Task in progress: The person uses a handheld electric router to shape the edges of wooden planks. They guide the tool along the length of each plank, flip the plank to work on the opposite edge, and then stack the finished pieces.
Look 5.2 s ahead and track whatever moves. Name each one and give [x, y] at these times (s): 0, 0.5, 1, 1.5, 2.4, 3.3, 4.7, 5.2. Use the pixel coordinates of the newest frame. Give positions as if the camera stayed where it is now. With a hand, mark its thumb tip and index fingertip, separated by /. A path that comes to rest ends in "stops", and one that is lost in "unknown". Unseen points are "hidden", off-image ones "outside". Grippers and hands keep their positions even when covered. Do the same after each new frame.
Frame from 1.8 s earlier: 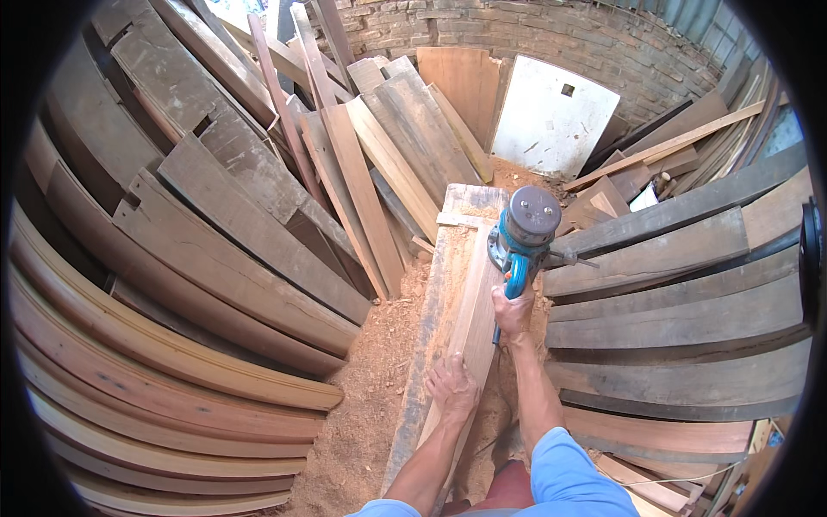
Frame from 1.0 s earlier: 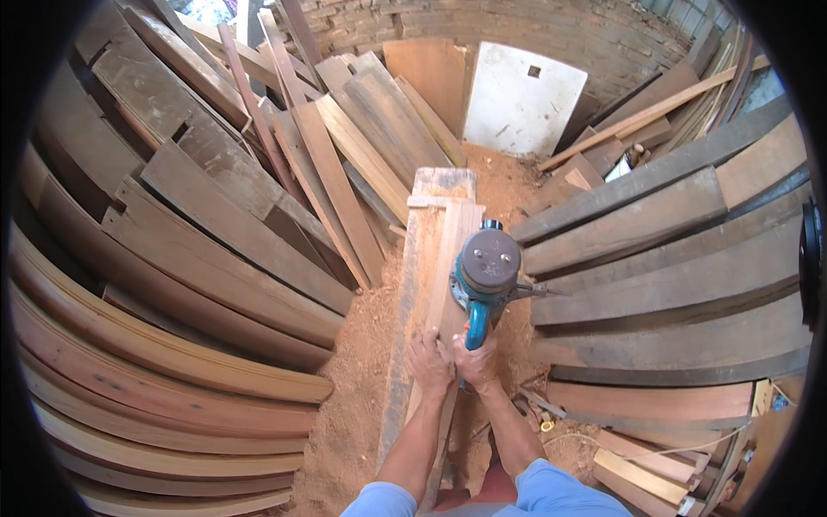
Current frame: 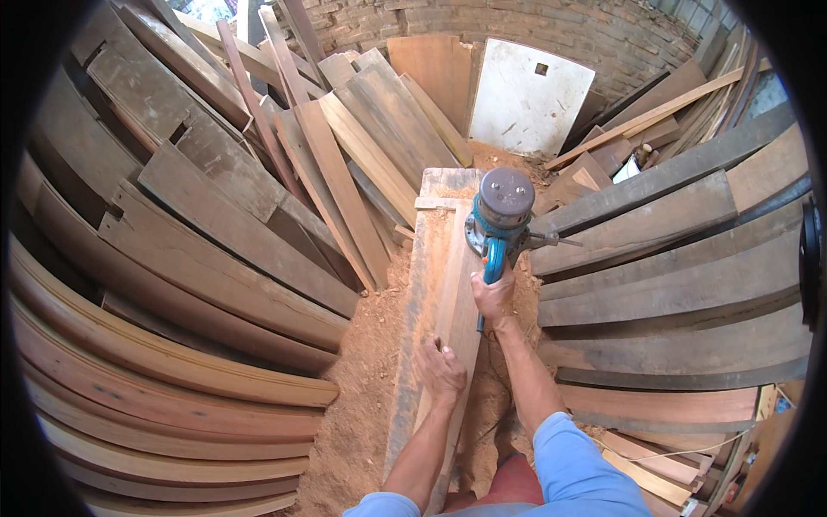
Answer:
blue handheld electric router: [500, 217] [501, 192] [489, 265] [488, 321] [496, 273] [502, 201] [483, 358] [492, 325]
left hand: [447, 351]/[437, 341] [448, 352]/[435, 342] [432, 350]/[417, 339] [429, 397]/[420, 394] [430, 398]/[421, 394] [431, 402]/[422, 398] [424, 413]/[420, 413] [425, 414]/[420, 414]
right hand: [477, 275]/[485, 258] [481, 245]/[488, 229] [466, 325]/[478, 306] [455, 382]/[467, 372] [465, 337]/[476, 320] [480, 254]/[487, 239] [448, 420]/[462, 403] [456, 388]/[467, 377]

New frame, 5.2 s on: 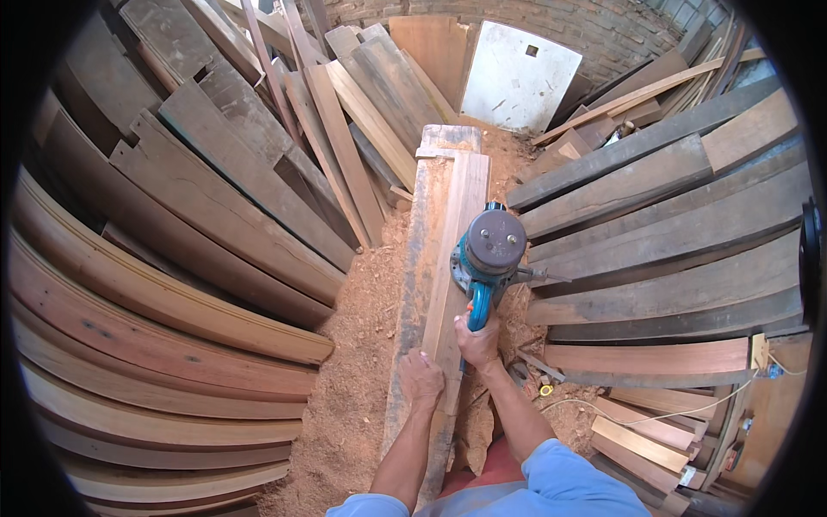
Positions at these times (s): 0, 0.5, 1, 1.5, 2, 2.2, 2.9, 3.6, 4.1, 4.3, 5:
blue handheld electric router: [491, 255] [499, 192] [496, 206] [478, 346] [487, 305] [489, 292] [497, 189] [498, 140] [488, 265] [486, 328] [473, 368]
pale wooden plank: [450, 252] [455, 271] [453, 272] [455, 270] [456, 262] [455, 258] [453, 269] [451, 272] [444, 292] [447, 282] [455, 279]
left hand: [425, 355]/[420, 356] [426, 356]/[421, 356] [424, 354]/[419, 354] [423, 352]/[417, 348] [424, 353]/[419, 351] [424, 354]/[420, 352] [424, 358]/[419, 357] [418, 363]/[413, 361] [418, 354]/[414, 351] [413, 373]/[413, 373] [412, 382]/[415, 379]
right hand: [459, 318]/[469, 307] [474, 249]/[483, 236] [473, 263]/[482, 250] [445, 405]/[456, 394] [449, 369]/[461, 358] [452, 358]/[462, 348] [472, 244]/[481, 231] [478, 183]/[485, 171] [466, 329]/[476, 314] [462, 393]/[472, 381] [436, 425]/[447, 417]

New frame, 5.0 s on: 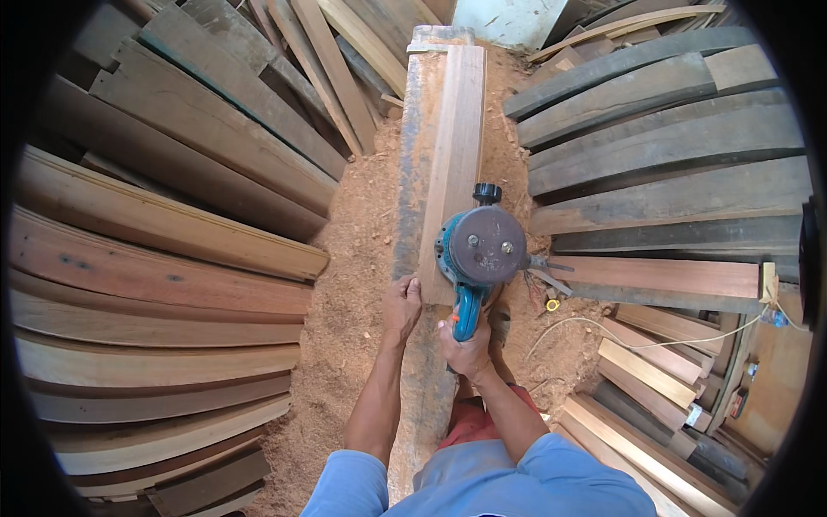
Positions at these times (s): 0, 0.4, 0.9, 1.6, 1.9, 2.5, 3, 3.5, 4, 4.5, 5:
blue handheld electric router: [482, 252] [490, 200] [494, 97] [502, 220] [489, 309] [498, 249] [499, 135] [486, 286] [491, 260] [498, 132] [499, 150]
left hand: [414, 280]/[417, 278] [415, 281]/[417, 277] [421, 305]/[416, 279] [434, 305]/[428, 284] [423, 300]/[425, 283] stops
right hand: [444, 322]/[456, 311] [451, 278]/[463, 267] [471, 156]/[479, 140] [472, 300]/[483, 288] [456, 374]/[467, 365] [461, 320]/[473, 310] [473, 204]/[484, 188] [456, 358]/[466, 345] [457, 333]/[468, 321] [470, 202]/[480, 186] [471, 225]/[481, 208]

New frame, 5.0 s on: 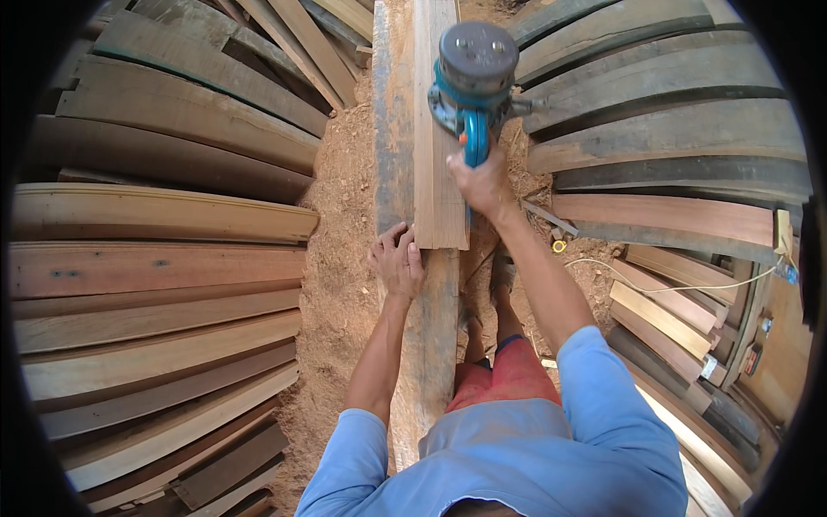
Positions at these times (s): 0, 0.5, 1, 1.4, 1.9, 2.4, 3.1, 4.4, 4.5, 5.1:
blue handheld electric router: [474, 76] [476, 257] [479, 210] [471, 53] [475, 170] [473, 245] [473, 204] [466, 29] [467, 36] [466, 271]
pale wooden plank: [433, 116] [443, 115] [441, 112] [437, 116] [433, 110] [446, 116] [443, 102] stops
left hand: [414, 244]/[414, 229] [411, 244]/[410, 221] [414, 254]/[414, 224] [417, 246]/[415, 224] [415, 246]/[413, 222] [423, 248]/[414, 217] [430, 217]/[434, 197] [429, 60]/[429, 46] [429, 70]/[428, 57] [421, 262]/[429, 243]
right hand: [452, 159]/[462, 140] [449, 335]/[458, 318] [450, 294]/[460, 273] [451, 129]/[459, 111] [449, 258]/[459, 241] [449, 322]/[457, 304] [448, 291]/[457, 269] [447, 98]/[455, 74] [447, 110]/[455, 86] [443, 339]/[452, 320]

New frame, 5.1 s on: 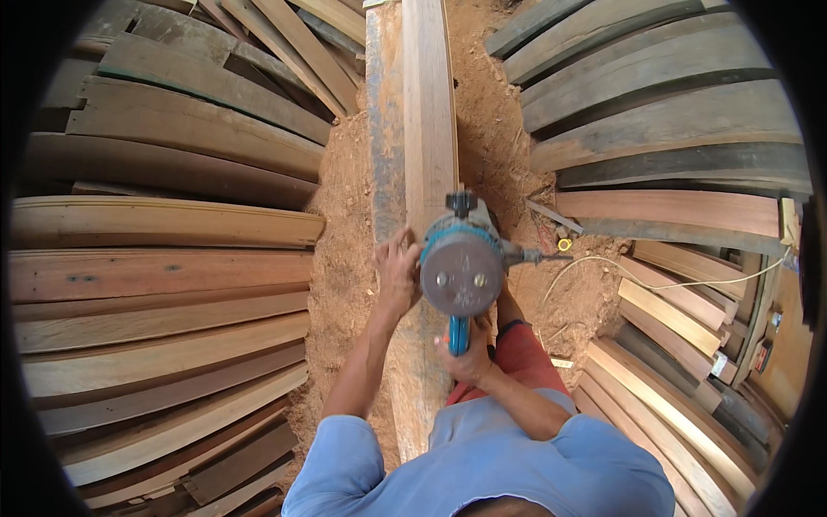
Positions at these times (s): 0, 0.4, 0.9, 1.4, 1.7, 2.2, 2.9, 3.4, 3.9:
blue handheld electric router: [461, 271] [464, 208] [453, 57] [462, 237] [462, 223] [452, 61] outside outside [501, 19]
pale wooden plank: [430, 119] [430, 119] [430, 119] [430, 119] [430, 119] [417, 75] [417, 55] [424, 54] [424, 49]
left hand: [418, 263]/[426, 246] [415, 216]/[420, 198] [420, 94]/[418, 76] [420, 239]/[422, 218] [419, 230]/[420, 214] [405, 127]/[400, 128] [414, 137]/[405, 140] [416, 142]/[406, 146] [411, 138]/[398, 140]
right hand: [439, 338]/[448, 319] [439, 289]/[448, 268] [435, 139]/[443, 112] [437, 313]/[446, 295] [438, 304]/[446, 284] [433, 148]/[442, 125] [432, 50]/[440, 39] outside [498, 29]/[499, 32]

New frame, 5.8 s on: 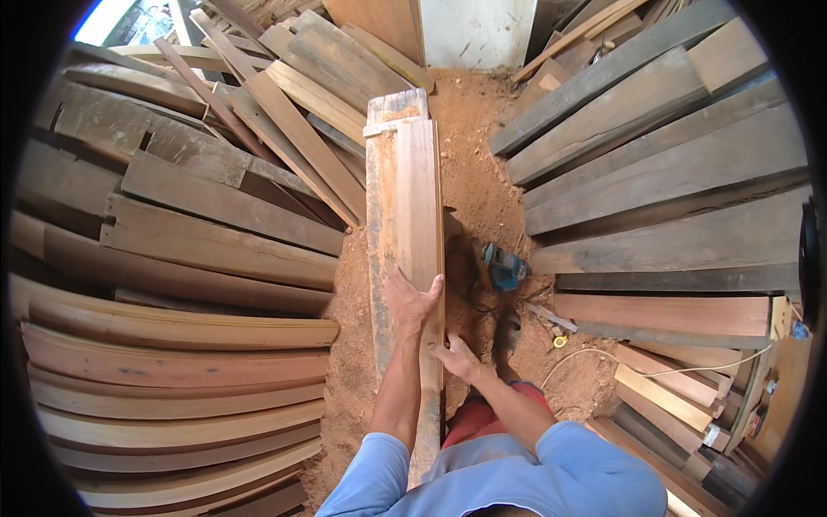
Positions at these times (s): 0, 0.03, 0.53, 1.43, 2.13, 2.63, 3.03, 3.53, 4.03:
pale wooden plank: [421, 230] [423, 231] [422, 261] [405, 311] [387, 345] [376, 410] [373, 384] [382, 387] [388, 364]
left hand: [439, 279]/[394, 265] [441, 281]/[397, 267] [447, 338]/[407, 311] [423, 400]/[385, 371] [397, 454]/[397, 415] [414, 499]/[371, 438] [407, 476]/[371, 409] [409, 483]/[379, 423] [407, 453]/[399, 406]
right hand: [431, 346]/[435, 334] [430, 348]/[436, 337] [419, 379]/[439, 369] [500, 365]/[510, 373] [418, 386]/[402, 384] [430, 408]/[388, 418] [429, 390]/[389, 384] [428, 399]/[392, 403] [425, 400]/[390, 409]

